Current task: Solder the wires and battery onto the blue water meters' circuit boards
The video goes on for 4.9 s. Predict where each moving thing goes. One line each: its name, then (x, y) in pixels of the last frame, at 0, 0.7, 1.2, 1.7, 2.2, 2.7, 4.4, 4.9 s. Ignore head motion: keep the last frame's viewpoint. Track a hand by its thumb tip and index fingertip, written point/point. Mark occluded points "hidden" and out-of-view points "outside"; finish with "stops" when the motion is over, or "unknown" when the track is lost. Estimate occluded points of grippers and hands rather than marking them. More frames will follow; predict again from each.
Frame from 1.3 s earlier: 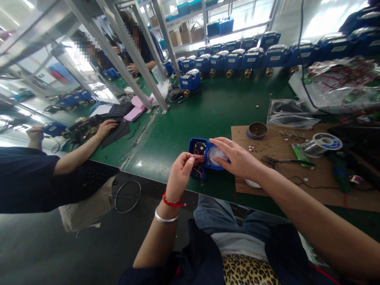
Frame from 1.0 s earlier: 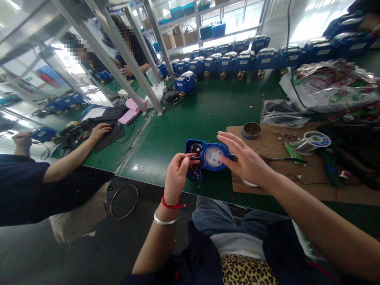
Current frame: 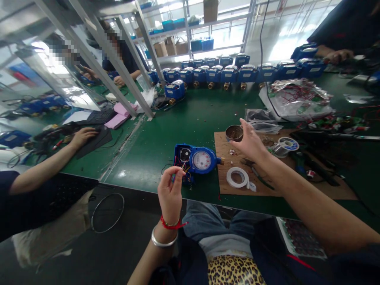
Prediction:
round metal flux tin: (234, 134) (199, 168) (197, 170) (233, 135) stops
black soldering iron: hidden hidden hidden hidden hidden hidden (362, 133) outside
left hand: (180, 173)/(182, 170) (185, 174)/(186, 176) (185, 172)/(187, 176) (177, 165)/(179, 165) (174, 163)/(176, 164) (174, 163)/(176, 165) (178, 165)/(177, 165) unknown
right hand: (230, 141)/(240, 119) (207, 174)/(195, 150) (205, 177)/(191, 154) (229, 143)/(238, 122) (194, 161)/(189, 158) (184, 163)/(184, 166) (344, 139)/(349, 135) outside

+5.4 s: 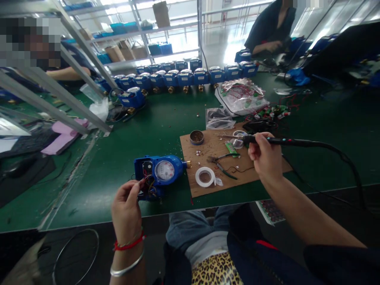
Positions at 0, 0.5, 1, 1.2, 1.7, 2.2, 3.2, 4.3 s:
black soldering iron: (264, 140) (229, 151) (226, 151) (226, 152) (191, 173) (189, 173) (187, 176) (193, 174)
right hand: (257, 135)/(257, 140) (212, 152)/(215, 149) (212, 151)/(216, 148) (210, 151)/(215, 147) (174, 176)/(178, 169) (170, 178)/(174, 171) (167, 182)/(169, 175) (176, 177)/(179, 170)

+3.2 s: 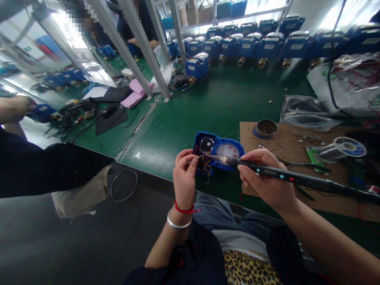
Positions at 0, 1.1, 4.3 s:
black soldering iron: (274, 173) (301, 176) hidden
left hand: (197, 159)/(200, 160) (197, 159)/(199, 160) (204, 172)/(204, 173)
right hand: (239, 168)/(243, 161) (263, 169)/(270, 162) (309, 190)/(306, 183)

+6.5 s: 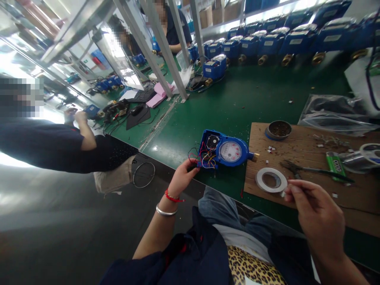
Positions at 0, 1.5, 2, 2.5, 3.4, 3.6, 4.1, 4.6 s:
thin colored meter wires: (208, 158) (207, 151) (212, 153) stops
blue plastic circuit board holder: (201, 161) (195, 149) (199, 153) (201, 150) stops
left hand: (200, 169)/(200, 163) (192, 145)/(194, 141) (201, 156)/(204, 151) (204, 143)/(209, 142) (202, 140)/(204, 133) (199, 143)/(201, 139) (199, 143)/(198, 144) (201, 142)/(196, 143)

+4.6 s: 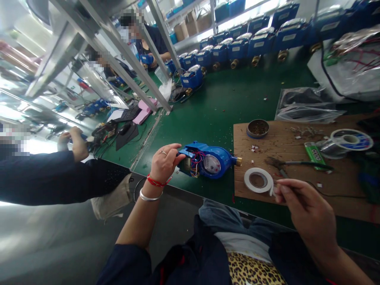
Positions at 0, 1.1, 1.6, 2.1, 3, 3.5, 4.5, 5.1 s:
thin colored meter wires: (195, 163) hidden (196, 178) (195, 178) (198, 170) stops
blue plastic circuit board holder: (186, 162) hidden (184, 192) (189, 197) (199, 193) stops
green-handled cutting pliers: (282, 166) (282, 166) (282, 166) (282, 166) (282, 166) (282, 166) (297, 165) (288, 181)
right hand: (281, 191)/(278, 185) (279, 189)/(276, 184) (271, 194)/(270, 187) (197, 212)/(192, 208) (206, 201)/(204, 186) (239, 198)/(234, 188) (307, 171)/(295, 165) (298, 178)/(289, 187)

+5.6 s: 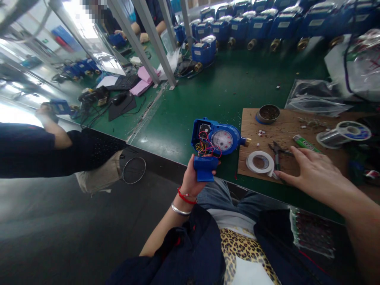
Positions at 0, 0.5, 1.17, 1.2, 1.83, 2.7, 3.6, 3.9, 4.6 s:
green-handled cutting pliers: (280, 154) (312, 147) (229, 185) (229, 185) (229, 184) (230, 185) (226, 187) (225, 187) (225, 190)
right hand: (275, 171)/(293, 148) (302, 157)/(305, 142) (238, 190)/(227, 175) (238, 190)/(227, 175) (235, 189)/(227, 180) (235, 189)/(224, 172) (232, 191)/(222, 174) (229, 190)/(218, 173) (231, 195)/(219, 182)

